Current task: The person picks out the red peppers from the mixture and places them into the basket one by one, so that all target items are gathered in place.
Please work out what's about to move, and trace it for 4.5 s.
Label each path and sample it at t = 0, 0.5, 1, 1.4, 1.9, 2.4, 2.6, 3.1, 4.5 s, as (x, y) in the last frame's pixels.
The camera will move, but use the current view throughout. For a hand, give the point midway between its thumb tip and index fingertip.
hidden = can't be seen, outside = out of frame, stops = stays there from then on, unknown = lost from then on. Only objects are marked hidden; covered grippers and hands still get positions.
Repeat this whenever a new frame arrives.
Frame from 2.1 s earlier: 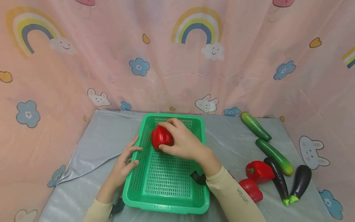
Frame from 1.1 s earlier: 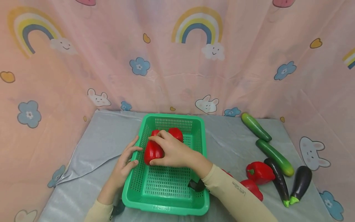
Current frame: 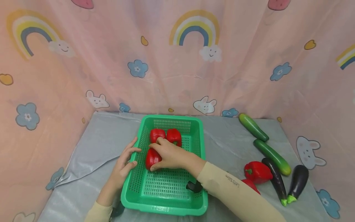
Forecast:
right hand: (155, 157) (154, 157) (154, 157) (155, 153) (157, 142) (162, 138) (167, 136) (178, 137) (229, 139)

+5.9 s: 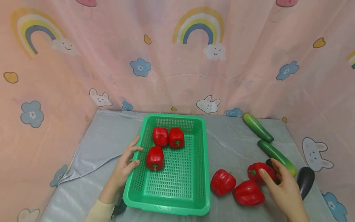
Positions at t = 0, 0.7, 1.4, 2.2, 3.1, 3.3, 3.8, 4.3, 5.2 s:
red bell pepper: (261, 173) (261, 173) (260, 172) (262, 169) (256, 160) (253, 159) (244, 155) (231, 149) (197, 151)
right hand: (271, 161) (269, 166) (266, 167) (269, 164) (261, 156) (257, 155) (248, 153) (235, 149) (201, 151)

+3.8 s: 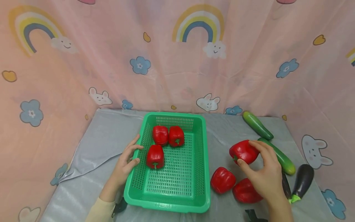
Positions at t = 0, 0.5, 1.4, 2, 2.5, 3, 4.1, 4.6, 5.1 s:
red bell pepper: (244, 152) (231, 147) (198, 150) (186, 151) (180, 152) (174, 154) stops
right hand: (248, 151) (235, 147) (201, 149) (189, 151) (182, 151) (176, 153) (174, 156) (175, 155) (176, 149)

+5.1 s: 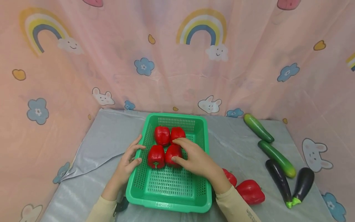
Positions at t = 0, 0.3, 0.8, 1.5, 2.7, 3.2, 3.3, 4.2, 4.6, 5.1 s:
right hand: (177, 150) (179, 148) (183, 149) (194, 149) (219, 163) (228, 169) (228, 170) (224, 177) (221, 180) (218, 177)

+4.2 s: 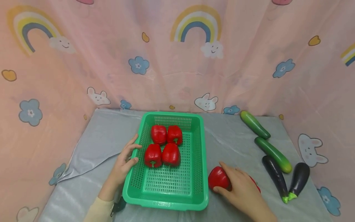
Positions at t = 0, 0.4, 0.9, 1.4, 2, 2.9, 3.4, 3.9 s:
red bell pepper: (220, 179) (220, 179) (219, 177) (220, 172) (224, 166) (220, 160) (208, 159) (198, 157)
right hand: (221, 174) (218, 177) (215, 174) (219, 171) (223, 165) (218, 159) (208, 158) (198, 158)

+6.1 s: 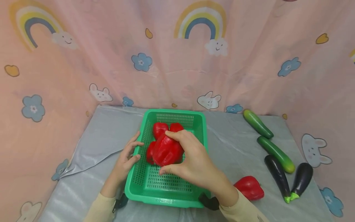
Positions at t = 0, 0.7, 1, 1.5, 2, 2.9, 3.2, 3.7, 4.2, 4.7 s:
red bell pepper: (167, 150) (160, 155) (156, 160) (153, 169) (154, 174) (153, 175) (151, 178) stops
right hand: (167, 152) (158, 156) (156, 159) (152, 169) (153, 174) (153, 175) (154, 176) (155, 175) stops

